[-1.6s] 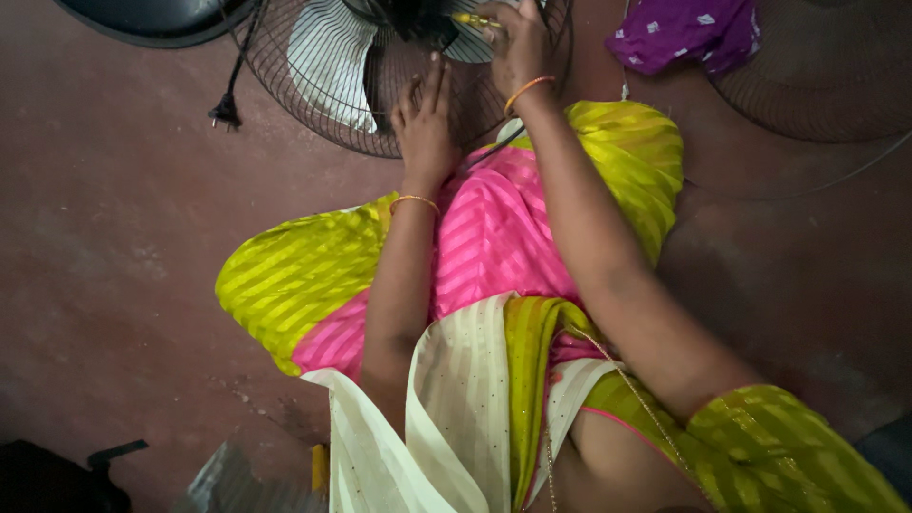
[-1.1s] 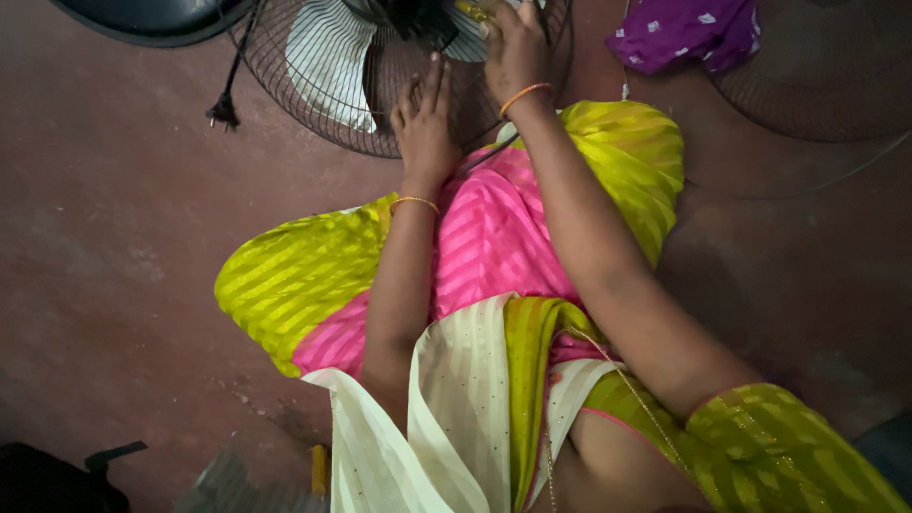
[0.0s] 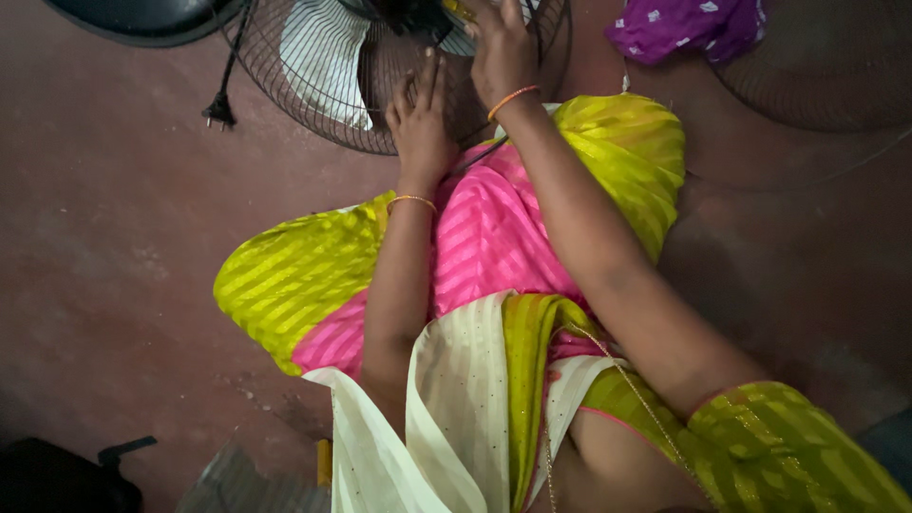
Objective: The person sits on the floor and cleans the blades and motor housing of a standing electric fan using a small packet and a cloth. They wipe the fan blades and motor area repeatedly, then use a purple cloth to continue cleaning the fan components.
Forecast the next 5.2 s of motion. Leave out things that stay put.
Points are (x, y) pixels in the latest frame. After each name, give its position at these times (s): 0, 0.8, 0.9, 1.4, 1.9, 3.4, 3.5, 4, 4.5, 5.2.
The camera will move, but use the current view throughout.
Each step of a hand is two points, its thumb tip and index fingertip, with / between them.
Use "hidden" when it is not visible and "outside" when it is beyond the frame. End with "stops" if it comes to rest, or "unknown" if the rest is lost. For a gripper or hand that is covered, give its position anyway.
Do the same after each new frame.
yellow-handled screwdriver: (462, 11) (462, 17) (467, 21) (461, 19) (462, 23) (462, 19) (460, 23) (444, 23) (475, 11) (455, 24)
left hand: (443, 117)/(440, 59) (445, 117)/(438, 61) (442, 128)/(437, 65) (453, 129)/(439, 60) (447, 129)/(438, 61) (438, 126)/(439, 60) (441, 124)/(440, 60) (445, 120)/(441, 62) (443, 131)/(443, 63) (464, 130)/(445, 60)
right hand: (479, 26)/outside (479, 39)/(468, 12) (482, 36)/(482, 3) (477, 10)/(474, 13) (473, 36)/(481, 24) (477, 16)/(487, 34) (474, 16)/(478, 43) (467, 26)/(465, 21) (497, 3)/(490, 10) (463, 34)/(455, 39)

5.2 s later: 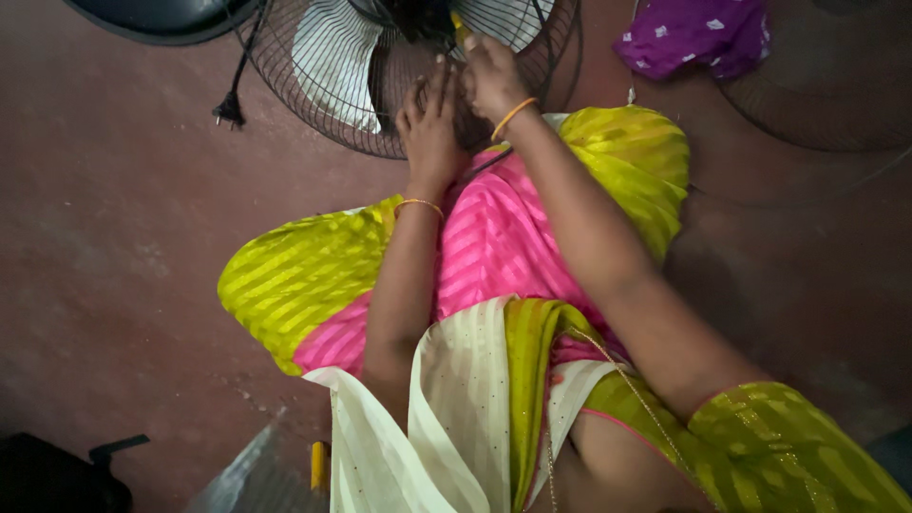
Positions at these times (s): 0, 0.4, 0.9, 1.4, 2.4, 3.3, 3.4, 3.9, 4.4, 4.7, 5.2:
yellow-handled screwdriver: (462, 31) (454, 40) (451, 29) (464, 31) (460, 36) (463, 33) (453, 35) (445, 46) (449, 39) (450, 41) (455, 32)
right hand: (469, 41)/(461, 45) (460, 51)/(458, 36) (458, 48)/(456, 29) (468, 47)/(466, 24) (469, 43)/(466, 26) (473, 40)/(467, 24) (467, 49)/(462, 33) (460, 55)/(454, 39) (465, 52)/(459, 34) (463, 53)/(457, 35) (466, 50)/(461, 29)

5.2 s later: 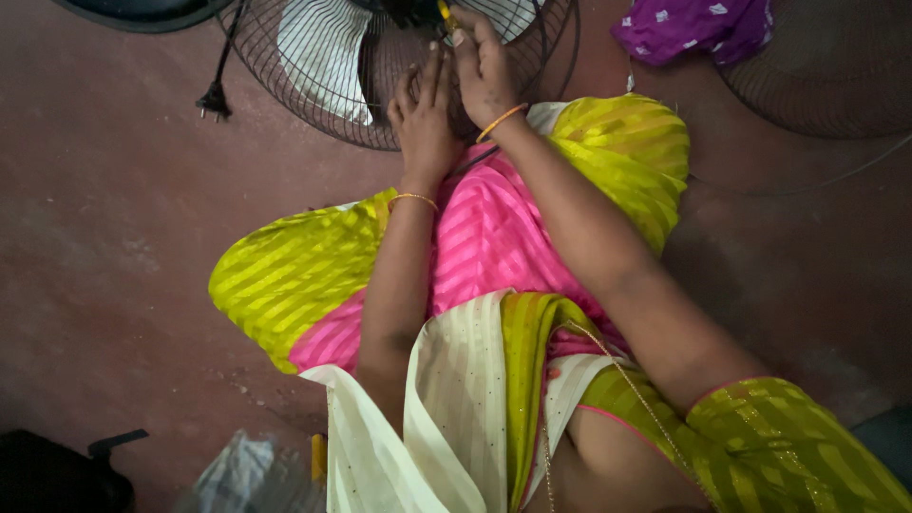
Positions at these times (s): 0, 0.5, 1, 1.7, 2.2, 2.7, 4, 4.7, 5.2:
yellow-handled screwdriver: (449, 19) (444, 27) (438, 32) (459, 20) (460, 17) (461, 15) (465, 17) (468, 21) (473, 10)
right hand: (460, 38)/(455, 15) (460, 41)/(455, 22) (454, 46)/(449, 26) (470, 29)/(469, 7) (469, 40)/(464, 4) (479, 9)/(479, 12) (476, 16)/(479, 16) (478, 32)/(494, 11) outside/(502, 2)

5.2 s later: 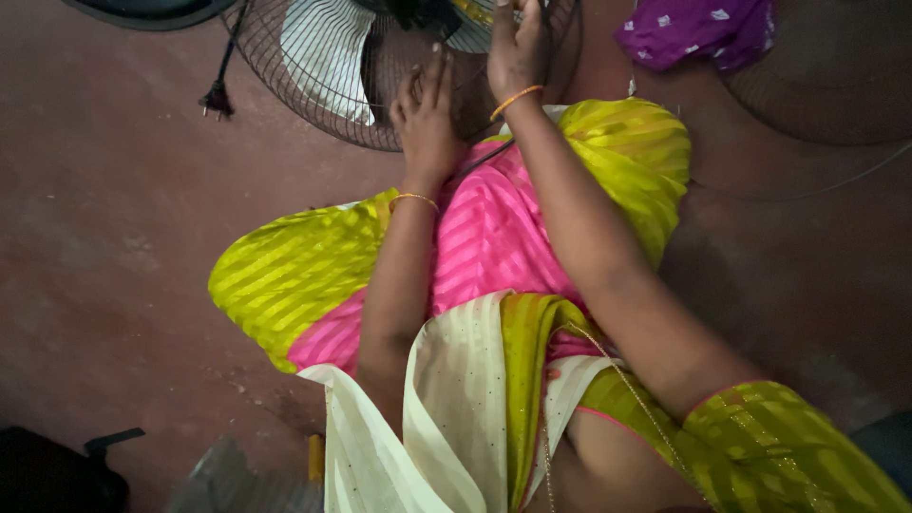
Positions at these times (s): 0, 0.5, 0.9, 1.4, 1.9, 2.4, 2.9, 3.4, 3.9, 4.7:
yellow-handled screwdriver: (477, 11) (475, 13) (480, 13) (474, 20) (477, 16) (477, 16) (484, 20) (482, 26) (470, 24) (466, 38)
right hand: outside/(507, 4) (506, 11)/(510, 5) (508, 4)/(505, 11) (506, 7)/outside (503, 8)/(499, 6) (501, 8)/(506, 11) (499, 10)/(501, 12) (486, 33)/(502, 11) (480, 18)/(496, 9) (466, 59)/(473, 23)

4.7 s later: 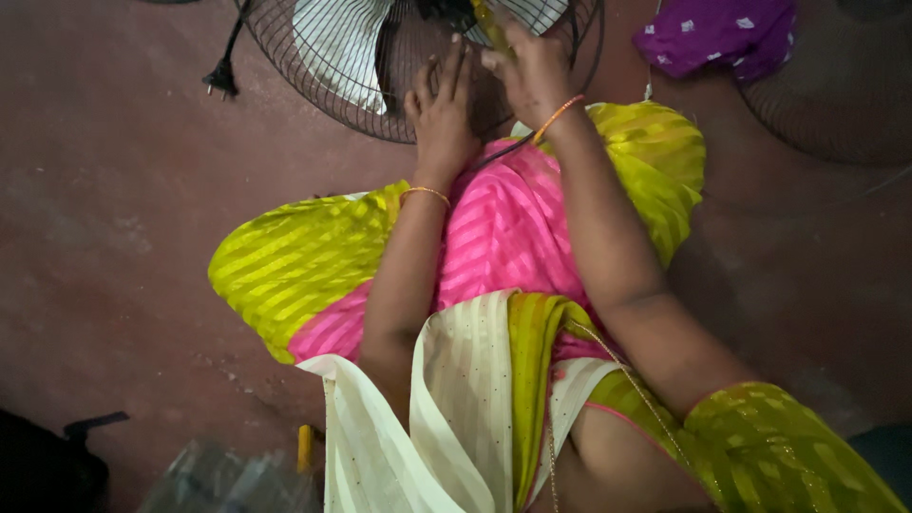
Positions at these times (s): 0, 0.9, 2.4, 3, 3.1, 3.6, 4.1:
yellow-handled screwdriver: (490, 29) (515, 8) (521, 13) (512, 22) (510, 30) (506, 38) (485, 52)
left hand: (469, 127)/(468, 48) (469, 131)/(464, 51) (476, 128)/(466, 52) (456, 115)/(459, 60) (453, 113)/(457, 63) (453, 117)/(459, 69) (466, 121)/(457, 70)
right hand: (489, 51)/(498, 13) outside/(537, 24) (535, 13)/(534, 22) (523, 35)/(536, 22) (527, 41)/(536, 29) (519, 55)/(533, 43) (496, 78)/(510, 59)

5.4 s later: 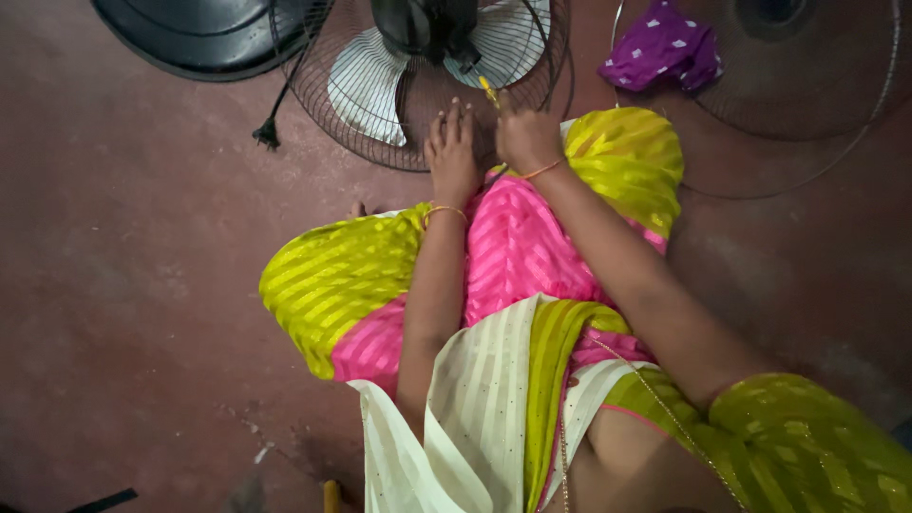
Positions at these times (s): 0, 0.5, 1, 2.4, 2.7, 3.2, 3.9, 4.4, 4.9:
small blue and yellow foil packet: hidden hidden hidden (451, 136) (460, 96) (456, 92) (438, 94) (423, 120) (421, 125)
left hand: (487, 159)/(467, 105) (489, 158)/(470, 107) (486, 158)/(471, 106) (494, 153)/(475, 113) (482, 152)/(469, 113) (475, 144)/(472, 119) (464, 143)/(453, 103) (443, 125)/(428, 114) (439, 131)/(410, 118)

